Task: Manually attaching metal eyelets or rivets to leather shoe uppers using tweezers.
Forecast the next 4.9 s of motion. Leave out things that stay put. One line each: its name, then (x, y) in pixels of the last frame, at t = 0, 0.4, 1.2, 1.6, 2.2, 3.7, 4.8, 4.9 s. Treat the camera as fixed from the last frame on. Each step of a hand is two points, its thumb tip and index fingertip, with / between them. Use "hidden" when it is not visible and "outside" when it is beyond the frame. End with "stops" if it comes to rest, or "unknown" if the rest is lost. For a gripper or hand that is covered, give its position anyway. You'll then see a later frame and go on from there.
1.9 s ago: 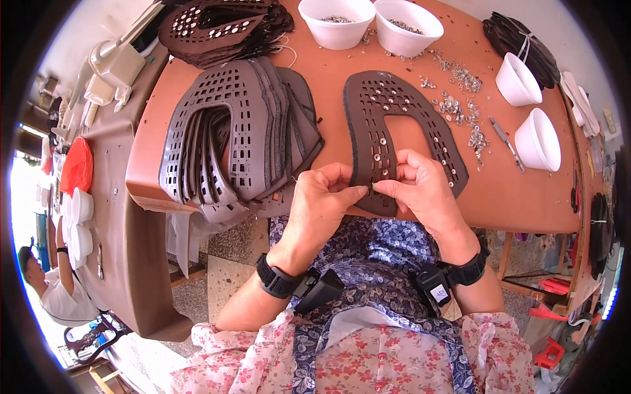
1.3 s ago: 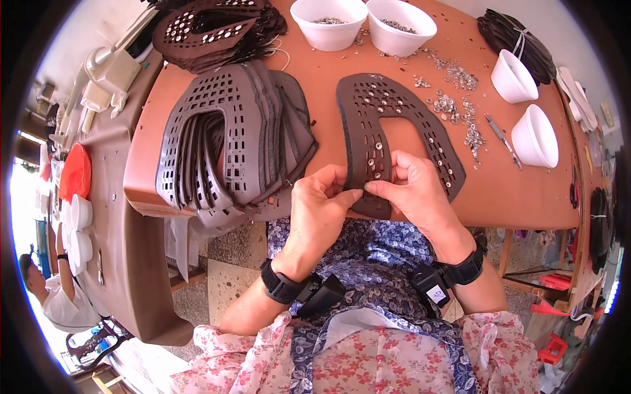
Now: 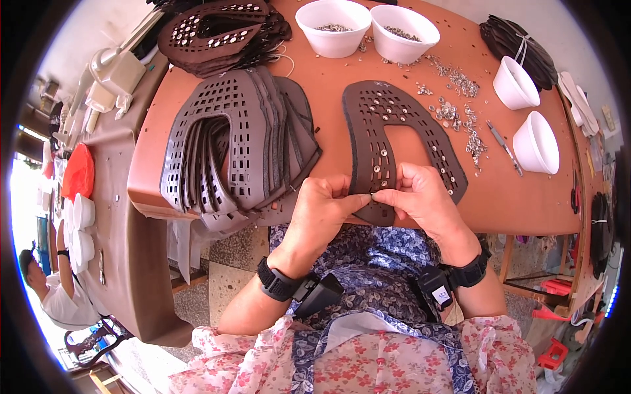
left hand: (367, 197)/(371, 190) (367, 194)/(371, 188) (368, 195)/(374, 188) (366, 196)/(370, 186) (368, 196)/(372, 184) (371, 194)/(370, 175) (365, 189)/(364, 171) (362, 190)/(361, 171)
right hand: (377, 195)/(380, 187) (381, 197)/(394, 168) (382, 199)/(387, 195) (382, 197)/(388, 195) (380, 195)/(387, 195) (376, 188)/(379, 190) (372, 174)/(376, 182) (368, 177)/(373, 185)

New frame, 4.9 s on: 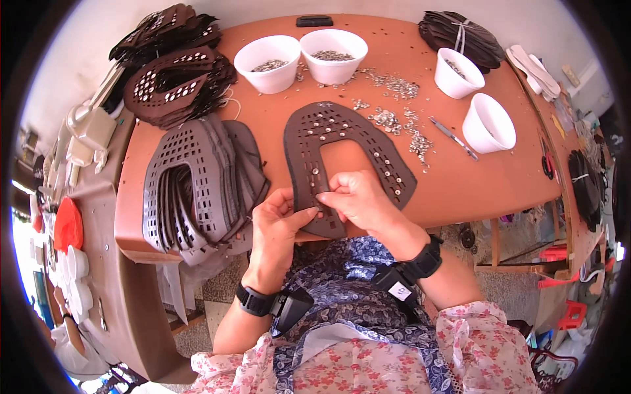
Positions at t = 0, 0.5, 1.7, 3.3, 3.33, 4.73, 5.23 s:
small silver rivet: hidden hidden hidden hidden hidden (358, 219) (342, 219)
left hand: (314, 209)/(311, 193) (308, 212)/(304, 190) (308, 210)/(304, 188) (308, 209)/(303, 190) (307, 209)/(302, 189) (325, 219)/(315, 190) (327, 221)/(317, 190)
right hand: (319, 196)/(325, 203) (419, 169)/(418, 167) (440, 179)/(444, 180) (437, 180)/(444, 181) (437, 180)/(444, 180) (362, 221)/(369, 217) (345, 221)/(352, 215)

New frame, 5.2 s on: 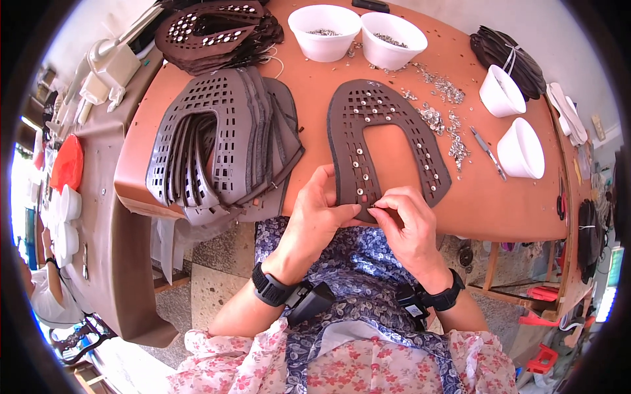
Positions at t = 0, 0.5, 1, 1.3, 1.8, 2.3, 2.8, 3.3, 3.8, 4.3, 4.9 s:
small silver rivet: (372, 206) (387, 199) (375, 207) (372, 207) (365, 207) (365, 208) (365, 206) (365, 206) (365, 206) (366, 201) (367, 202)
left hand: (357, 205)/(350, 170) (356, 207)/(362, 187) stops
right hand: (374, 209)/(384, 205) (388, 205)/(397, 198) (374, 213)/(385, 207) (371, 214)/(383, 207) (365, 214)/(375, 205) (368, 214)/(377, 205) (370, 212)/(377, 206) (371, 210)/(374, 204) (370, 210)/(373, 206) (370, 209)/(374, 202) (371, 206)/(376, 199)

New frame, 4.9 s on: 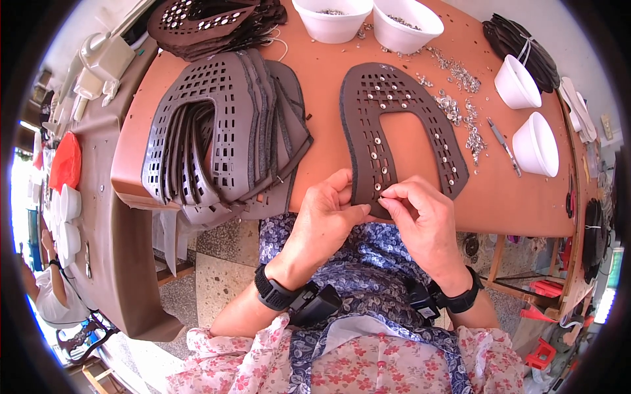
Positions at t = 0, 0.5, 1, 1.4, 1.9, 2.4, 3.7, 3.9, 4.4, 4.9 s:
left hand: (367, 208)/(376, 176) (369, 207)/(377, 175) (372, 206)/(376, 176) (369, 206)/(376, 176) (371, 204)/(375, 174) (365, 199)/(367, 172) (364, 191)/(369, 173) stops
right hand: (385, 202)/(390, 195) (389, 206)/(393, 200) (385, 206)/(388, 200) (380, 203)/(389, 198) (378, 196)/(389, 193) (412, 207)/(415, 208) (378, 206)/(386, 197) (377, 206)/(385, 197) (381, 208)/(384, 204) (382, 205)/(387, 205)

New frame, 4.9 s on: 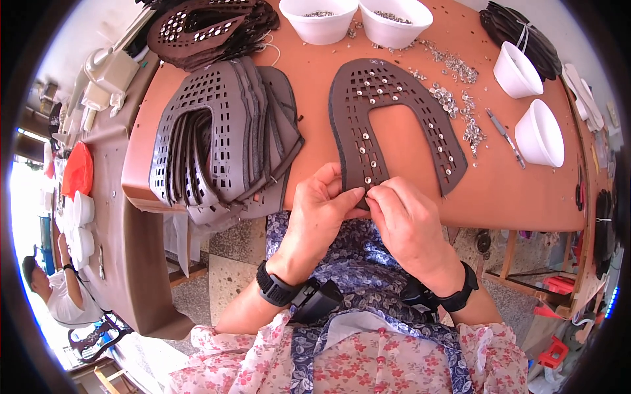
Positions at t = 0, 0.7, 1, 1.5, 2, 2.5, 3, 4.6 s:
small silver rivet: hidden (392, 196) (381, 195) (380, 192) (378, 193) stops
left hand: (361, 187)/(362, 170) (360, 188)/(363, 166) (359, 187)/(362, 164) (362, 188)/(364, 163) (363, 188)/(366, 162) (360, 185)/(364, 164) (359, 180)/(362, 162) (353, 181)/(355, 158)
right hand: (376, 200)/(379, 200) (395, 200)/(402, 194) (385, 201)/(393, 193) (384, 195)/(391, 189) (382, 192)/(386, 182) (379, 193)/(395, 192) (437, 175)/(461, 127) (490, 191)/(491, 181)

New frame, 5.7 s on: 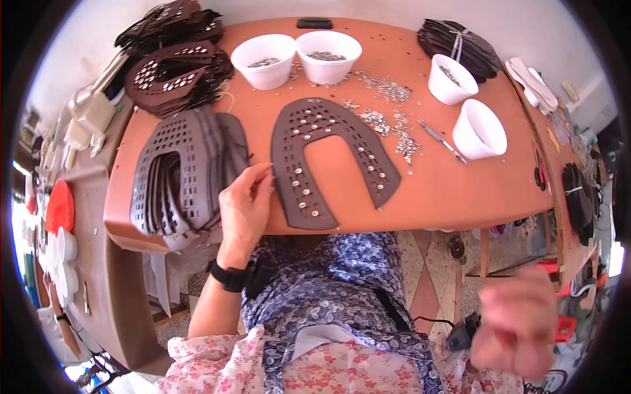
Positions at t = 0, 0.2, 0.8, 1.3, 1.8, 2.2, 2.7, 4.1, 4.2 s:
slim gray pen-like tool: (443, 142) (443, 142) (443, 142) (441, 140) (444, 147) (450, 177) (448, 174) (404, 171) (405, 170)
left hand: (265, 179)/(268, 165) (266, 176)/(267, 167) (268, 180)/(269, 172) (268, 183)/(269, 176) (270, 184)/(271, 176) (268, 181)/(270, 174) (269, 181)/(271, 174) (280, 175)/(282, 167) (314, 169)/(310, 153)

